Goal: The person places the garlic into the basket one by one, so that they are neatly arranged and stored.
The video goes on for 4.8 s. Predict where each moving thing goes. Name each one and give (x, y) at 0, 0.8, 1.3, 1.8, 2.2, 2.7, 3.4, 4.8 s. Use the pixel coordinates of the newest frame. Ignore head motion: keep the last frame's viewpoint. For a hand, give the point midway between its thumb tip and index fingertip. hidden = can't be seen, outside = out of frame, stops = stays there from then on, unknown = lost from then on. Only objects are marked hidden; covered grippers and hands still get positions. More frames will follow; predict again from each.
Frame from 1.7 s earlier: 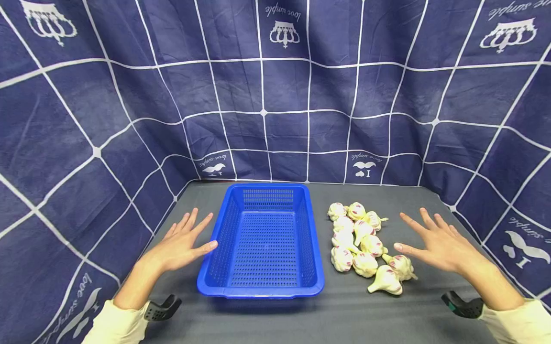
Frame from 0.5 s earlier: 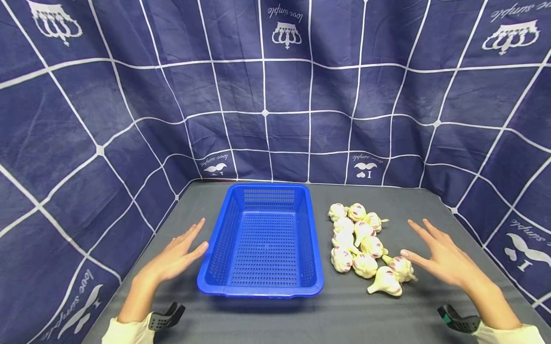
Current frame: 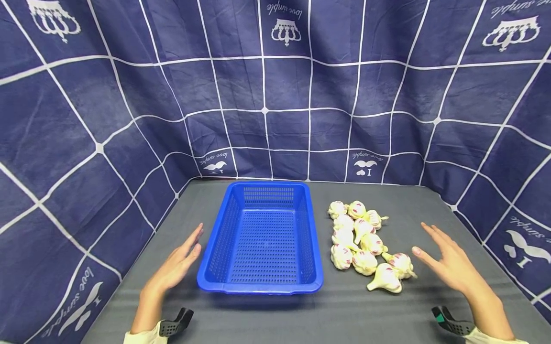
white garlic bulb with purple streaks: (400, 266) (400, 266) (400, 266) (400, 266) (400, 263) (400, 263) (412, 261) (382, 234)
left hand: (195, 238) (202, 243) stops
right hand: (420, 237) (406, 255) (401, 260) (401, 260) (402, 258) (400, 259) (413, 258) (384, 237)

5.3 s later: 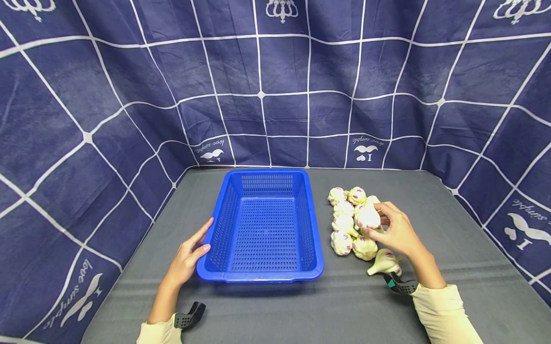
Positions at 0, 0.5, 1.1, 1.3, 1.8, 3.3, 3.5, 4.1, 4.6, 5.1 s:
white garlic bulb with purple streaks: (367, 219) (351, 214) (338, 209) (333, 205) (321, 200) (282, 190) (274, 187) (260, 188) (251, 190) (248, 194)
right hand: (368, 221) (352, 218) (336, 215) (331, 211) (316, 204) (277, 193) (268, 191) (254, 193) (245, 193) (242, 199)

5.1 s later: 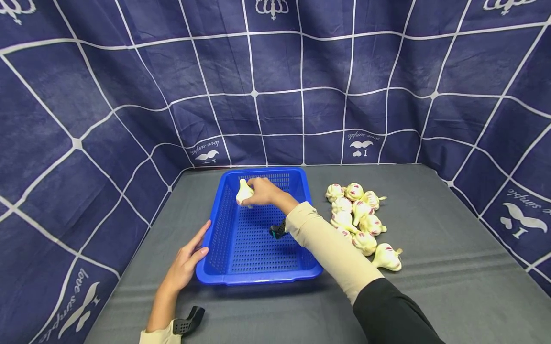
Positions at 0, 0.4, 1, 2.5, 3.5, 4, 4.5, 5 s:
right hand: (239, 199) (243, 201) (241, 198) (244, 187) (262, 185) (279, 183) (294, 193) (313, 198)

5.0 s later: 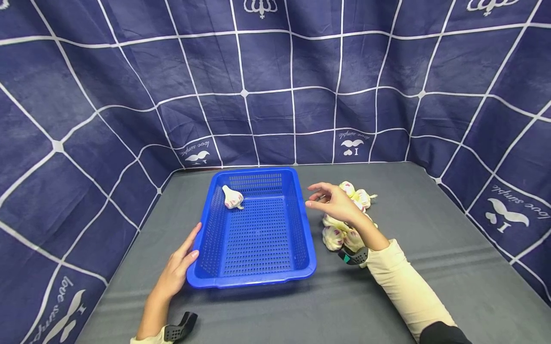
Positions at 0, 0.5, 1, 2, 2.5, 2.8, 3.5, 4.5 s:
white garlic bulb with purple streaks: (377, 254) (377, 254) (377, 254) (377, 254) (377, 254) (378, 254) (380, 255) (370, 226)
right hand: (305, 198) (327, 207) (344, 216) (377, 254) (377, 258) (377, 260) (380, 261) (371, 229)

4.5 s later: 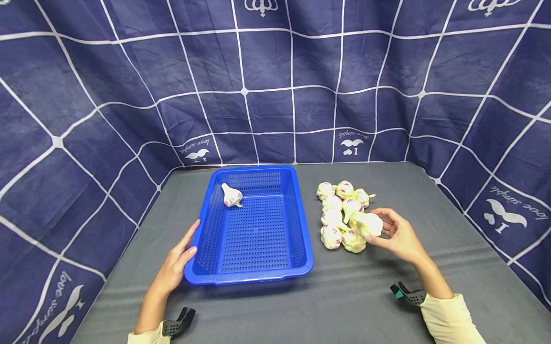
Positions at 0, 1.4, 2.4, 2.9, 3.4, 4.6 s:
white garlic bulb with purple streaks: (368, 226) (327, 210) (300, 207) (288, 206) (276, 199) (260, 182)
right hand: (369, 228) (328, 213) (298, 210) (286, 209) (273, 200) (251, 184)

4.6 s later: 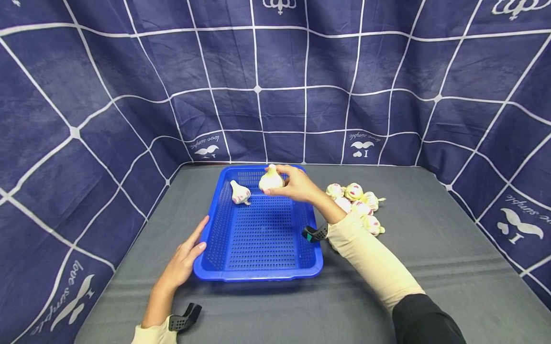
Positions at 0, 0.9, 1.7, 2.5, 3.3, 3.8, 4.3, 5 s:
white garlic bulb with purple streaks: (271, 182) (263, 183) (260, 185) (263, 188) (262, 191) stops
right hand: (262, 183) (255, 186) (253, 190) (259, 187) (259, 192) (259, 195) (257, 193) (259, 182)

